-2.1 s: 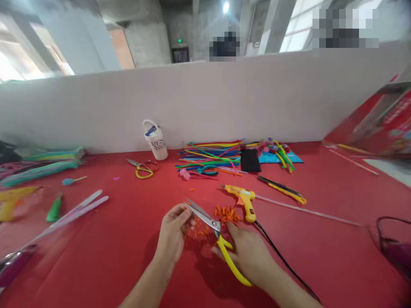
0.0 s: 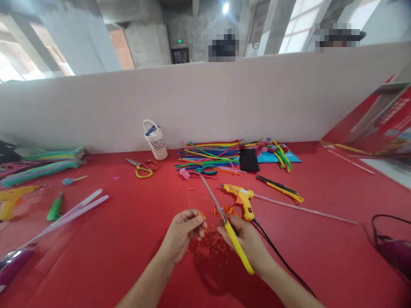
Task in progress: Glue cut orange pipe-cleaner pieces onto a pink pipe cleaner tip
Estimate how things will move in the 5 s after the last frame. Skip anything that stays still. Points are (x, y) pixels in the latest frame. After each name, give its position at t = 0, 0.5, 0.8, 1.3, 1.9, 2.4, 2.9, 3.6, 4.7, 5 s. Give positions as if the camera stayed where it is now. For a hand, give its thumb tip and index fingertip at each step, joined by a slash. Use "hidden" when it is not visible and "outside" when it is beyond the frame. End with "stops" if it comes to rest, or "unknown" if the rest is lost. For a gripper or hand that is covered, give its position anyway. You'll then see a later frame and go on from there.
large yellow-handled scissors: (228, 226) (229, 225) (226, 226) (221, 235) (218, 237) (218, 238) (218, 238) (233, 218) (218, 232) (216, 235)
small orange pipe-cleaner piece: (203, 216) (217, 232) (215, 229) (189, 204) (188, 205) (187, 205) (187, 205) (219, 232) (191, 204) (187, 205)
left hand: (204, 217)/(201, 219) (220, 236)/(219, 238) (216, 231)/(214, 236) (191, 207)/(192, 211) (190, 208)/(190, 210) (189, 207)/(191, 211) (189, 207)/(190, 211) (220, 233)/(219, 242) (193, 209)/(192, 211) (189, 208)/(189, 212)
right hand: (216, 228)/(228, 235) (217, 230)/(225, 235) (218, 229)/(230, 234) (216, 238)/(225, 237) (213, 241)/(224, 239) (213, 240)/(224, 240) (214, 240)/(226, 241) (219, 224)/(221, 230) (216, 237)/(225, 235) (219, 238)/(224, 236)

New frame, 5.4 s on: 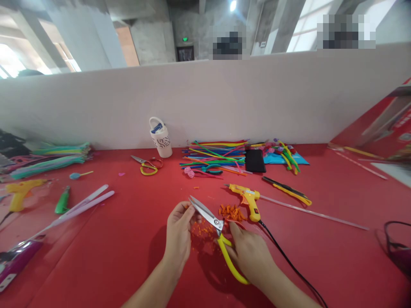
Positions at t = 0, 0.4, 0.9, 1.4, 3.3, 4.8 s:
large yellow-handled scissors: (221, 234) (221, 235) (238, 217) (232, 222) (247, 207) (227, 230)
small orange pipe-cleaner piece: (193, 204) (193, 204) (220, 228) (221, 232) hidden hidden
small orange pipe-cleaner piece: (196, 187) (196, 187) (196, 187) (196, 187) (195, 181) (202, 206)
left hand: (195, 206)/(196, 211) (195, 206)/(196, 210) (221, 228)/(218, 230) (219, 236)/(220, 240) (204, 186)/(203, 179) (202, 207)/(201, 209)
right hand: (225, 239)/(230, 236) (227, 239)/(230, 236) (226, 222)/(226, 225) (227, 231)/(234, 233) (244, 213)/(251, 217) (225, 234)/(233, 232)

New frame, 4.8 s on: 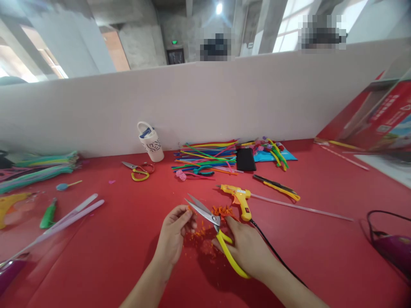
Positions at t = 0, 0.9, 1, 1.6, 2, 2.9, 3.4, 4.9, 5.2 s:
large yellow-handled scissors: (219, 232) (217, 237) (217, 237) (217, 237) (217, 238) (228, 223) (222, 232) (219, 238) (220, 233)
small orange pipe-cleaner piece: (191, 210) (185, 212) (185, 212) (185, 210) (185, 209) (216, 235) (195, 213) (185, 210) (192, 213)
left hand: (192, 211)/(191, 213) (189, 211)/(188, 211) (189, 210)/(188, 211) (189, 211)/(189, 212) (189, 210)/(187, 212) (218, 236)/(218, 240) (199, 216)/(198, 218) (191, 212)/(189, 216) (196, 215)/(194, 218)

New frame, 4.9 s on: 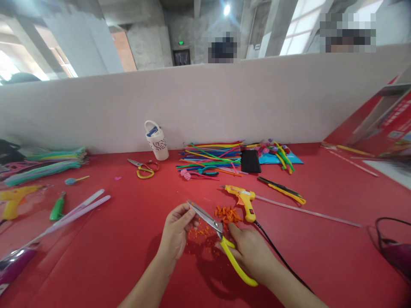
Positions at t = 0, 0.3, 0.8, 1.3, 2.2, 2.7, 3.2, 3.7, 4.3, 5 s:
large yellow-handled scissors: (222, 238) (224, 233) (231, 224) (231, 228) (227, 231) (222, 238) (222, 239) (222, 237) (234, 224) (225, 230)
small orange pipe-cleaner piece: (192, 208) (198, 210) (221, 234) (209, 218) (211, 221) (193, 207) (192, 207) (192, 207) (220, 233) (199, 211)
left hand: (196, 210)/(195, 214) (201, 213)/(199, 216) (224, 238)/(221, 240) (208, 218)/(207, 222) (212, 222)/(210, 228) (196, 211)/(196, 215) (196, 210)/(194, 215) (195, 209)/(195, 214) (223, 236)/(222, 240) (201, 214)/(200, 217)
right hand: (219, 238)/(229, 240) (218, 234)/(231, 241) (220, 233)/(226, 237) (225, 234)/(236, 237) (220, 236)/(233, 238) (219, 238)/(228, 237) (219, 239)/(228, 238) (221, 239)/(230, 241) (218, 230)/(224, 235) (219, 238)/(232, 239)

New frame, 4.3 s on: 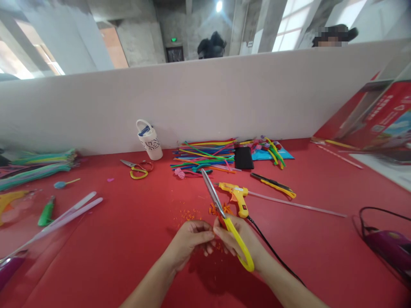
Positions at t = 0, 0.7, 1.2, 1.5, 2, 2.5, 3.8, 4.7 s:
large yellow-handled scissors: (227, 221) (219, 227) (216, 235) (215, 235) (216, 236) (216, 234) (219, 222) (229, 214)
small orange pipe-cleaner piece: (213, 230) (193, 209) (185, 206) (185, 206) (184, 206) (184, 206) (208, 228) (212, 229)
left hand: (216, 233)/(215, 237) (195, 212)/(194, 216) (188, 208)/(188, 211) (188, 207)/(187, 212) (188, 208)/(187, 212) (187, 207)/(187, 210) (206, 231)/(209, 233) (212, 230)/(212, 236)
right hand: (212, 227)/(217, 232) (213, 235)/(226, 235) (213, 237)/(220, 235) (213, 236)/(221, 235) (211, 237)/(222, 237) (214, 235)/(224, 239) (213, 228)/(220, 230) (213, 219)/(216, 226)

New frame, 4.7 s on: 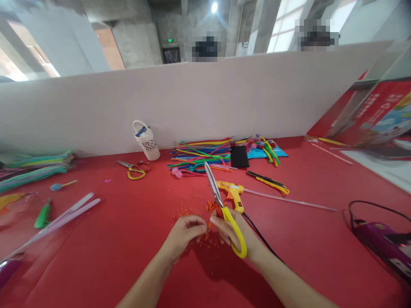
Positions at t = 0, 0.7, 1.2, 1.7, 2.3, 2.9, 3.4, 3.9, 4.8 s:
large yellow-handled scissors: (225, 210) (227, 212) (215, 224) (217, 222) (215, 232) (213, 241) (214, 238) (230, 208) (240, 196)
small orange pipe-cleaner piece: (209, 226) (208, 219) (204, 222) (205, 226) (191, 211) (183, 212) (183, 210) (191, 209) (213, 205)
left hand: (209, 227)/(208, 233) (208, 221)/(208, 225) (202, 219)/(202, 225) (207, 226)/(204, 233) (192, 213)/(190, 214) (185, 214)/(184, 215) (186, 212)/(184, 214) (192, 210)/(190, 216) (213, 215)/(215, 209)
right hand: (209, 216)/(213, 223) (212, 214)/(216, 220) (207, 227)/(213, 230) (206, 227)/(208, 226) unknown

